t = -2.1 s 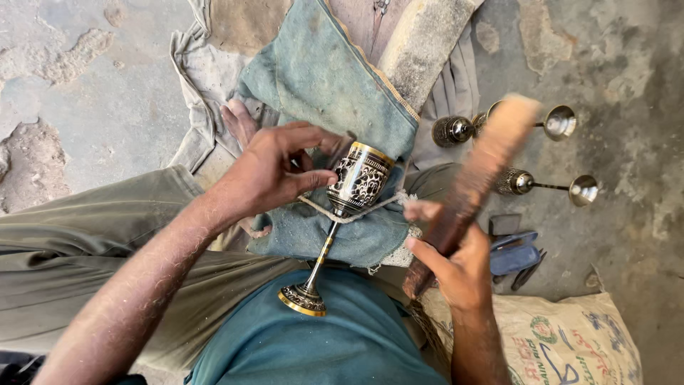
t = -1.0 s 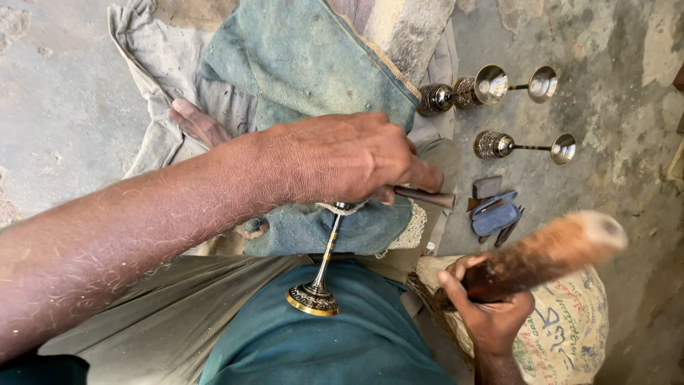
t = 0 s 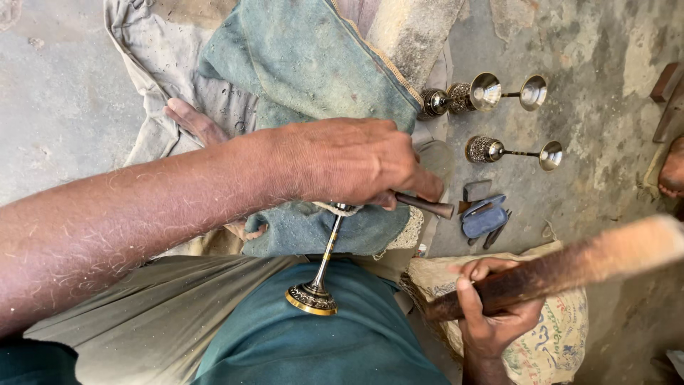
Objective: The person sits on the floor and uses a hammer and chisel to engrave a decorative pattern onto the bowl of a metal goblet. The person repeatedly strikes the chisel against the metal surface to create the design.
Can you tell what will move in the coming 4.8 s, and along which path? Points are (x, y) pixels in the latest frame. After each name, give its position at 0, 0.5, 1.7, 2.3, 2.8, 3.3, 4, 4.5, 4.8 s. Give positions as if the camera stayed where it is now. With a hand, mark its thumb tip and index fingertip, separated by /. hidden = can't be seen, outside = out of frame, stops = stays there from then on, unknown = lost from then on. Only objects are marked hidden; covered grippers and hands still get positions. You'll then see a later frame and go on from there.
wooden mallet stick: (556, 273) (460, 256) (525, 255) (516, 247) (533, 241) (505, 208) (545, 202) (548, 187) (492, 189)
metal chisel: (419, 203) (417, 201) (411, 193) (409, 190) (412, 179) (411, 184) (414, 172) stops
left hand: (394, 212)/(438, 193) (392, 213)/(442, 193) (387, 211)/(433, 187) (386, 207)/(429, 180) (388, 195)/(431, 171) (389, 202)/(435, 174) (397, 194)/(444, 159) (388, 193)/(425, 161) (390, 191)/(436, 154)
right hand: (470, 281)/(503, 268) (430, 289)/(452, 281) (449, 280)/(461, 280) (462, 272)/(478, 259) (457, 282)/(479, 254) (467, 248)/(483, 227) (477, 230)/(496, 209) (481, 231)/(490, 220) (478, 238)/(483, 212)

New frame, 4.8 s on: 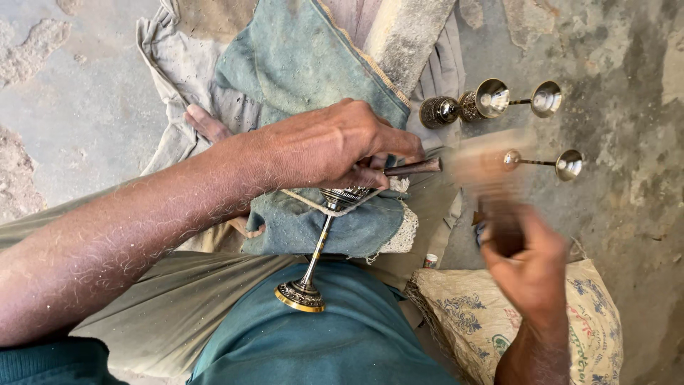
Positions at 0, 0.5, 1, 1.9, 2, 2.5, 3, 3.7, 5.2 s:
wooden mallet stick: (496, 192) (547, 174) (587, 172) (537, 168) (584, 205) (480, 183) (584, 177) (573, 163) (587, 178)
metal chisel: (406, 169) (404, 164) (403, 159) (403, 155) (405, 160) (407, 162) (404, 155) (401, 153) (408, 155)
left hand: (384, 190)/(429, 153) (381, 189)/(416, 152) (381, 184)/(416, 147) (386, 180)/(427, 137) (385, 184)/(426, 148) (382, 184)/(406, 154) (387, 181)/(418, 142) (386, 179)/(419, 134) (390, 179)/(429, 137)
right hand: (483, 242)/(486, 216) (489, 229)/(495, 213) (501, 211)/(518, 191) (489, 213)/(507, 188) (492, 211)/(517, 192) (483, 222)/(486, 200) (506, 205)/(530, 183) (503, 201)/(519, 183) (498, 215)/(518, 198)

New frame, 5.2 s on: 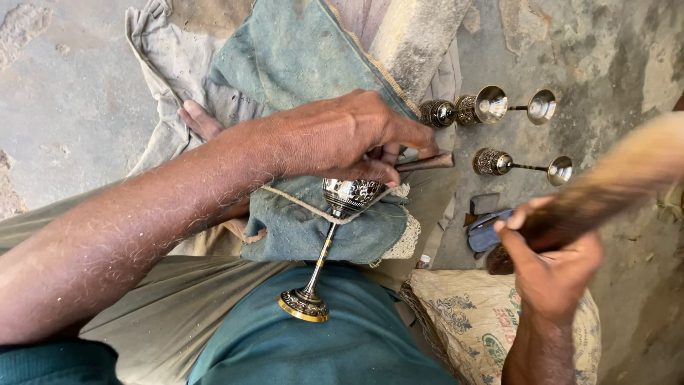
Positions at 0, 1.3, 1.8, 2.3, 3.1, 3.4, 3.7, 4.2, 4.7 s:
wooden mallet stick: (593, 195) (530, 184) (539, 185) (563, 192) (575, 227) (528, 228) (484, 230) (501, 224) (489, 226)
metal chisel: (417, 164) (417, 167) (415, 167) (419, 169) (429, 167) (424, 178) (421, 183) (424, 178) (421, 177)
left hand: (397, 187)/(439, 146) (397, 187)/(439, 151) (397, 188)/(434, 152) (398, 190)/(431, 157) (406, 187)/(442, 159) (397, 195)/(438, 168) (396, 198)/(437, 175) (413, 196)/(463, 166) (399, 194)/(439, 164)
right hand: (501, 226)/(522, 211) (493, 227)/(505, 206) (498, 226)/(513, 205) (493, 226)/(504, 213) (489, 229)/(513, 218) (455, 261)/(472, 239) (454, 264)/(474, 252) (460, 262)/(477, 248) (459, 267)/(474, 252)

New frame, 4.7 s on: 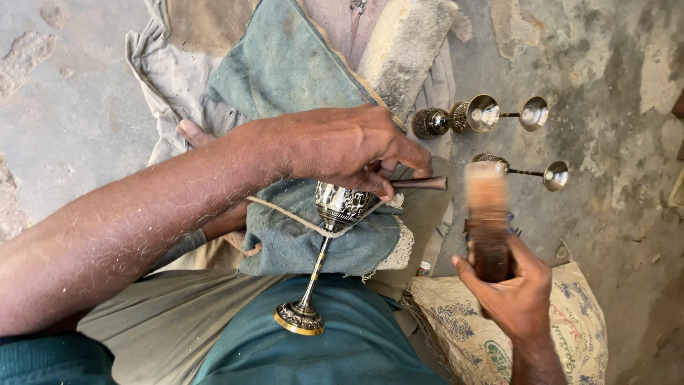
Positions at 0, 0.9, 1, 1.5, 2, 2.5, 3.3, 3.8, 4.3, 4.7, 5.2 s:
wooden mallet stick: (488, 228) (512, 230) (533, 229) (527, 225) (424, 274) (384, 307) (409, 253) (456, 218) (425, 217) (452, 218) (428, 201)
metal chisel: (411, 184) (411, 184) (415, 183) (411, 185) (387, 265) (366, 335) (322, 185) (313, 198) hidden hidden hidden
engraved metal goblet with gold rim: (329, 229) (329, 229) (329, 229) (329, 229) (329, 229) (317, 221) (304, 232) stops
left hand: (391, 202)/(429, 170) (391, 203)/(435, 172) (390, 203)/(435, 169) (388, 204)/(432, 175) (321, 221)/(345, 189) (341, 331)/(340, 317) (336, 209)/(327, 183) (332, 205)/(317, 189) (308, 206)/(300, 184) (313, 202)/(305, 186) (322, 196)/(313, 186)
right hand: (461, 271)/(475, 255) (475, 265)/(490, 253) (474, 263)/(488, 254) (480, 260)/(494, 247) (408, 257)/(419, 239) (374, 219)/(373, 188) (399, 269)/(423, 220) (499, 246)/(514, 215) (499, 235)/(505, 198) (491, 213)/(493, 207) (476, 215)/(488, 189)

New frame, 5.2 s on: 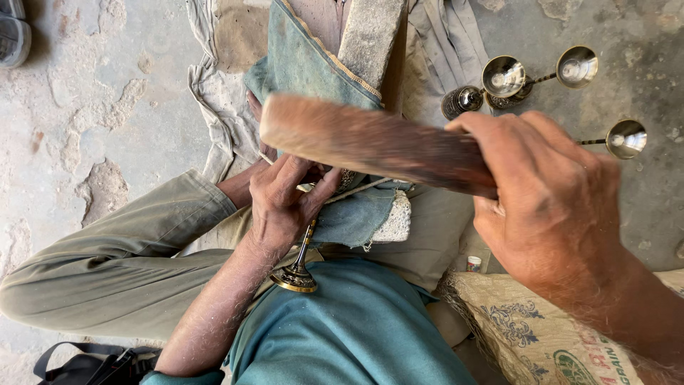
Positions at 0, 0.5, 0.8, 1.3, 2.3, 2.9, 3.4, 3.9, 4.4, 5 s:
wooden mallet stick: (406, 150) (454, 169) (428, 154) (467, 138) (453, 169) (458, 163) (459, 164) (496, 160) (493, 158) (475, 160)
metal chisel: hidden hidden hidden (322, 152) (351, 150) (364, 148) (365, 152) (361, 148) (364, 162) (338, 161)
left hand: (337, 171)/(322, 159) (337, 172)/(326, 151) (341, 168)/(328, 156) (341, 160)/(326, 149) (354, 174)/(353, 134) (359, 174)/(364, 141) (361, 175)/(370, 142) (359, 175)/(360, 142) (361, 181)/(365, 161) (354, 181)/(341, 162)
right hand: (476, 165)/(473, 129) (515, 174)/(506, 156) (496, 160)/(484, 131) (535, 175)/(547, 154) (514, 221)/(514, 174) (507, 215)/(519, 165) (507, 203)/(516, 158) (509, 209)/(535, 174) (501, 202)/(532, 164) (499, 209)/(515, 176)

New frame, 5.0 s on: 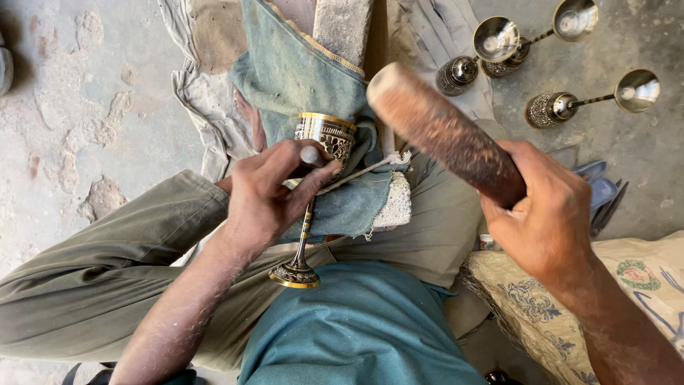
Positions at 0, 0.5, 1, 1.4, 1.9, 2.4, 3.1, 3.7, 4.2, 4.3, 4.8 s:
wooden mallet stick: (454, 139) (404, 190) (471, 91) (483, 104) (596, 105) (562, 16) (405, 26) (424, 27) (431, 36) outside outside
metal chisel: (311, 156) (282, 166) (249, 177) (351, 307) (319, 99) (337, 110) (302, 108) (311, 104) (306, 109) stops
engraved metal goblet with gold rim: (311, 197) (311, 197) (311, 197) (310, 195) (327, 201) stops
left hand: (330, 175)/(314, 157) (323, 189)/(311, 169) (297, 185)/(275, 174) (324, 328)/(337, 301) (325, 137)/(324, 90) (330, 140)/(342, 91) (313, 131)/(299, 85) (324, 134)/(310, 96) (322, 134)/(307, 96) (323, 135)/(307, 96) (319, 132)/(300, 98)
right hand: (485, 187)/(496, 150) (474, 189)/(473, 144) (509, 135)/(519, 93) (471, 173)/(478, 144) (512, 170)/(555, 94) (471, 137)/(496, 88) (484, 45)/outside (515, 46)/(501, 21) (509, 51)/(470, 17) (491, 19)/outside outside

